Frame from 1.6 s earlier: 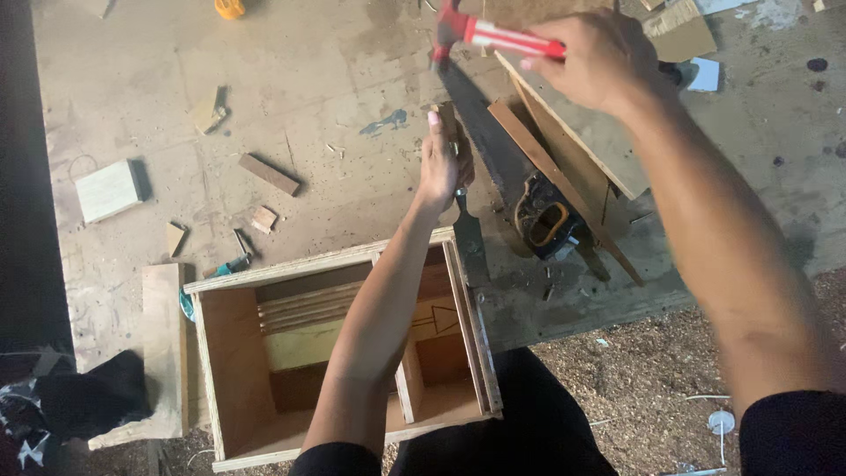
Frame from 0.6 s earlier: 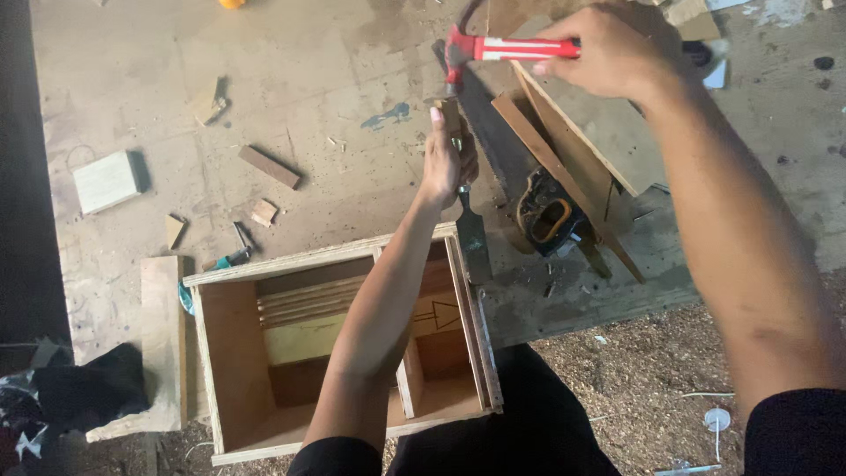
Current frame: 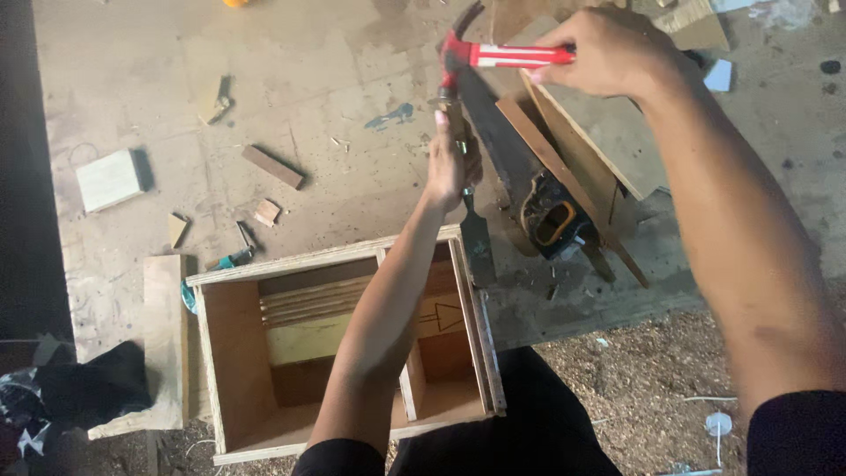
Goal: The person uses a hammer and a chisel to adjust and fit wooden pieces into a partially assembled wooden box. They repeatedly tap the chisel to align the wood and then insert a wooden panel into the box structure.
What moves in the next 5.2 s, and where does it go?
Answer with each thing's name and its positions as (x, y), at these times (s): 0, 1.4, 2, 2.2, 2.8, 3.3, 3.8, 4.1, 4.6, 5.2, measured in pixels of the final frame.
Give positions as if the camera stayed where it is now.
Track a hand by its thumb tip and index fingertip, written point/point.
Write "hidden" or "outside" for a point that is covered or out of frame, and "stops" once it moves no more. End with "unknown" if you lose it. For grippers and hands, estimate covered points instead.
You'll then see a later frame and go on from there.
red claw hammer: (524, 56) (519, 61) (515, 65) (508, 66) (513, 57) (518, 64) (522, 61) (523, 61) (523, 59) (523, 69)
wood-handled chisel: (469, 198) (465, 197) (469, 200) (468, 199) (469, 207) (470, 199) (469, 202) (475, 216) (467, 198) (477, 202)
left hand: (434, 113)/(467, 145) (431, 115)/(461, 146) (432, 119)/(463, 144) (435, 122)/(466, 144) (436, 127)/(468, 150) (434, 117)/(468, 142) (434, 122)/(465, 149) (445, 134)/(478, 154) (434, 115)/(463, 144) (446, 120)/(476, 147)
right hand: (530, 82)/(528, 50) (535, 88)/(535, 62) (525, 93)/(521, 68) (515, 93)/(514, 66) (522, 86)/(520, 52) (527, 91)/(531, 72) (528, 87)/(531, 58) (529, 88)/(534, 58) (530, 84)/(534, 54) (531, 95)/(529, 70)

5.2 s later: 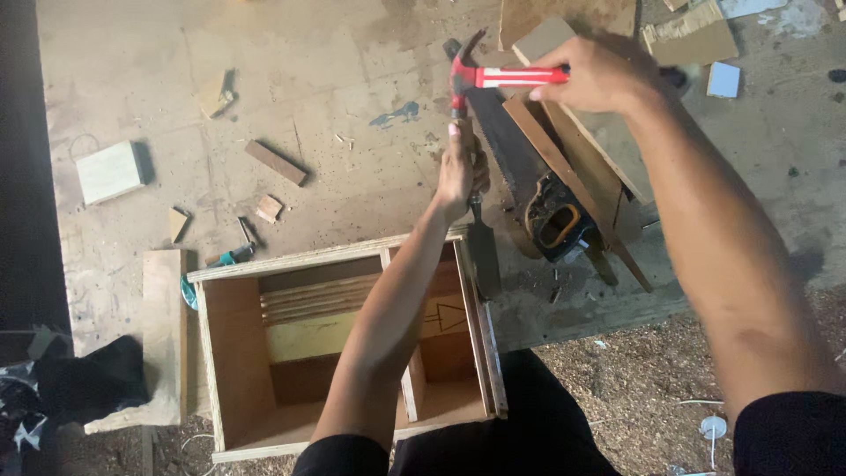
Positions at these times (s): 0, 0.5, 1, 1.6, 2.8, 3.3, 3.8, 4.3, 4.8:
red claw hammer: (525, 77) (528, 91) (526, 207) (510, 287) (572, 295) (564, 293) (556, 277) (600, 226) (679, 185)
wood-handled chisel: (476, 208) (478, 224) (418, 240) (450, 331) (457, 355) (453, 332) (447, 337) (619, 254) (644, 220)
left hand: (447, 126)/(476, 153) (458, 140)/(488, 172) (322, 208)/(367, 200) (384, 324)/(410, 330) (391, 331)/(409, 334) (378, 303)/(397, 308) (366, 333)/(391, 333) (657, 237)/(638, 231) (736, 231)/(685, 204)
right hand: (533, 103)/(531, 78) (540, 114)/(536, 86) (521, 229)/(528, 228) (497, 289)/(500, 274) (544, 270)/(537, 269) (544, 268)/(539, 265) (544, 258)/(543, 258) (604, 245)/(598, 247) (673, 228)/(662, 217)

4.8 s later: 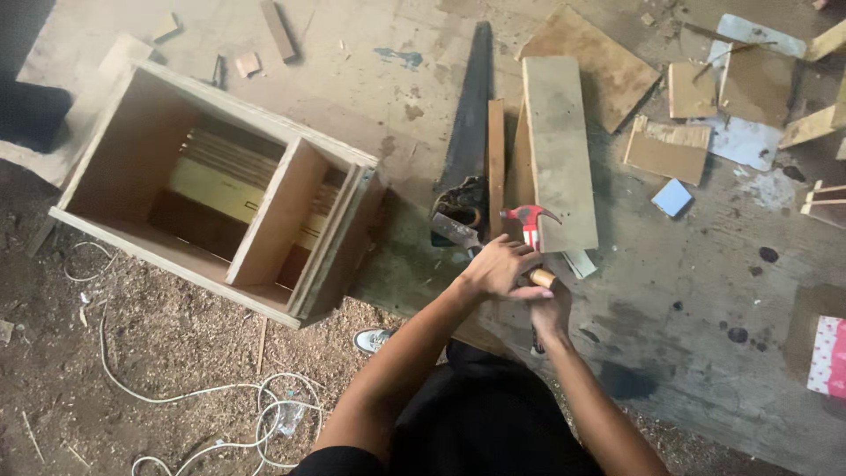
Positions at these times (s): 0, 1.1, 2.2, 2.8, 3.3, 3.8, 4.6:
red claw hammer: (531, 241) (489, 262) (199, 378) stops
wood-handled chisel: (486, 251) hidden (308, 358) stops
left hand: (549, 301)/(536, 262) (370, 247)/(335, 228) (342, 291)/(334, 268) (339, 293)/(329, 274) stops
right hand: (534, 286)/(533, 272) (504, 266)/(513, 250) (348, 253)/(359, 254) (348, 251)/(362, 255) (355, 254)/(361, 254) (369, 236)/(374, 249) (367, 235)/(377, 244)

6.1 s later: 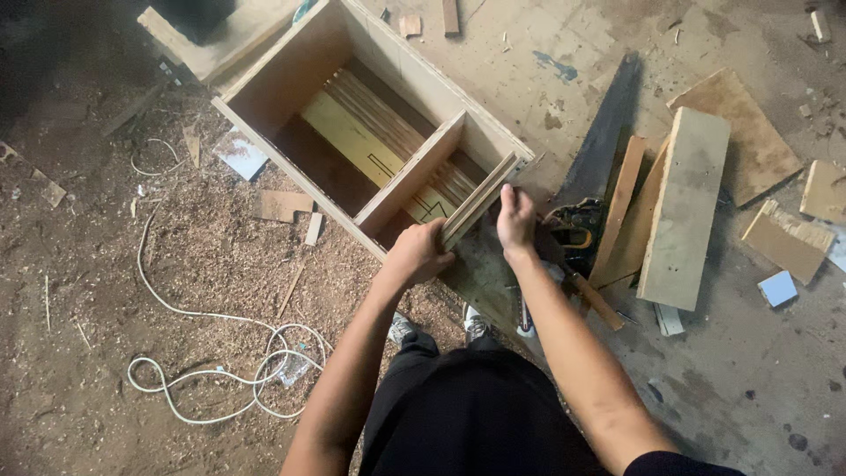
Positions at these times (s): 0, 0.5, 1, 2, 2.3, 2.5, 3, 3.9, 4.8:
red claw hammer: (524, 297) (524, 297) (524, 297) (558, 233) (619, 145) (621, 120) (592, 103) (602, 106) (577, 110)
left hand: (451, 258)/(446, 233) (452, 256)/(442, 238) (368, 223)/(330, 204) (468, 231)/(450, 198) (504, 162)/(486, 153) (501, 165)/(483, 169) stops
right hand: (507, 186)/(501, 196) (566, 168)/(553, 175) (526, 168)/(520, 182) (542, 246)/(552, 239) (557, 220)/(566, 204) (563, 213)/(571, 196) (563, 209)/(573, 183) (566, 204)/(579, 180) (556, 212)/(565, 188)

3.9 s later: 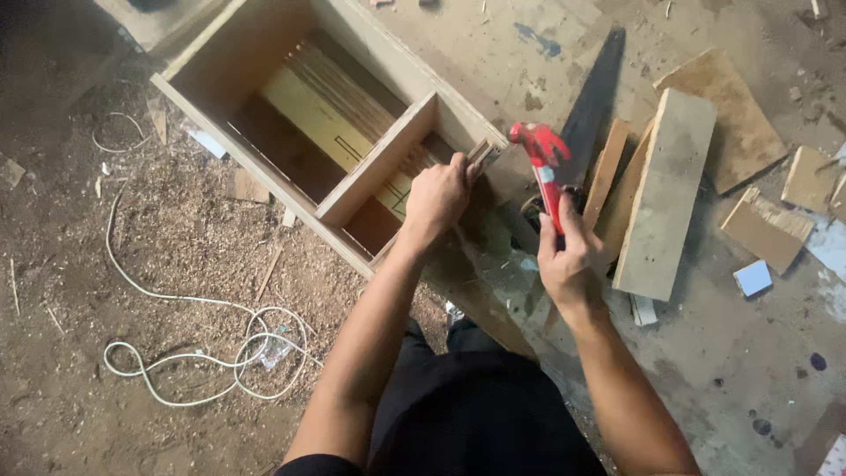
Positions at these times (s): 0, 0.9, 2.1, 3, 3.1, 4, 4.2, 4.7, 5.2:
red claw hammer: (551, 198) (517, 209) (552, 197) (559, 186) (557, 186) (530, 241) (511, 266) (498, 317) outside
left hand: (475, 167)/(460, 170) (477, 168)/(460, 170) (477, 169)/(462, 172) (479, 168)/(461, 172) (479, 169)/(460, 174) (479, 176)/(461, 187) (480, 176)/(461, 185) (480, 180)/(461, 186) (356, 184)/(353, 188)
right hand: (541, 221)/(555, 196) (531, 224)/(542, 199) (544, 224)/(558, 198) (550, 223)/(561, 207) (542, 223)/(552, 207) (535, 234)/(546, 221) (530, 244)/(541, 229) (528, 243)/(539, 229) (514, 249)/(521, 238)

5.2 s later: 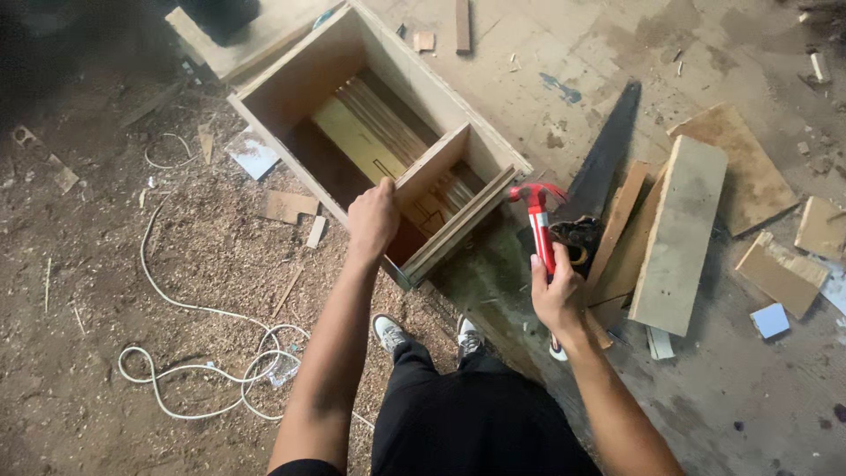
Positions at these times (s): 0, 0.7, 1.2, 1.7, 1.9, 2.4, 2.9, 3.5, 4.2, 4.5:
red claw hammer: (542, 238) (527, 242) (501, 243) (485, 248) (480, 248) (464, 242) (424, 252) (443, 239) (430, 243) (432, 222)
wooden box with divider: (379, 145) (386, 146) (385, 148) (400, 153) (395, 154) (391, 158) (398, 159) (385, 159) (382, 158) (374, 153)
left hand: (391, 192)/(388, 196) (387, 209)/(377, 211) (390, 215)/(375, 222) (399, 222)/(378, 222) (403, 225)/(381, 222) (348, 245)/(336, 237) (370, 248)/(378, 245) (367, 248)/(388, 245) (363, 245)/(392, 246) (352, 222)/(373, 241)
right hand: (534, 256)/(542, 247) (519, 261)/(529, 250) (493, 262)/(502, 253) (473, 264)/(483, 257) (469, 264)/(479, 257) (452, 263)/(465, 254) (409, 285)/(426, 261) (433, 260)/(445, 255) (419, 277)/(426, 244) (412, 269)/(429, 229)

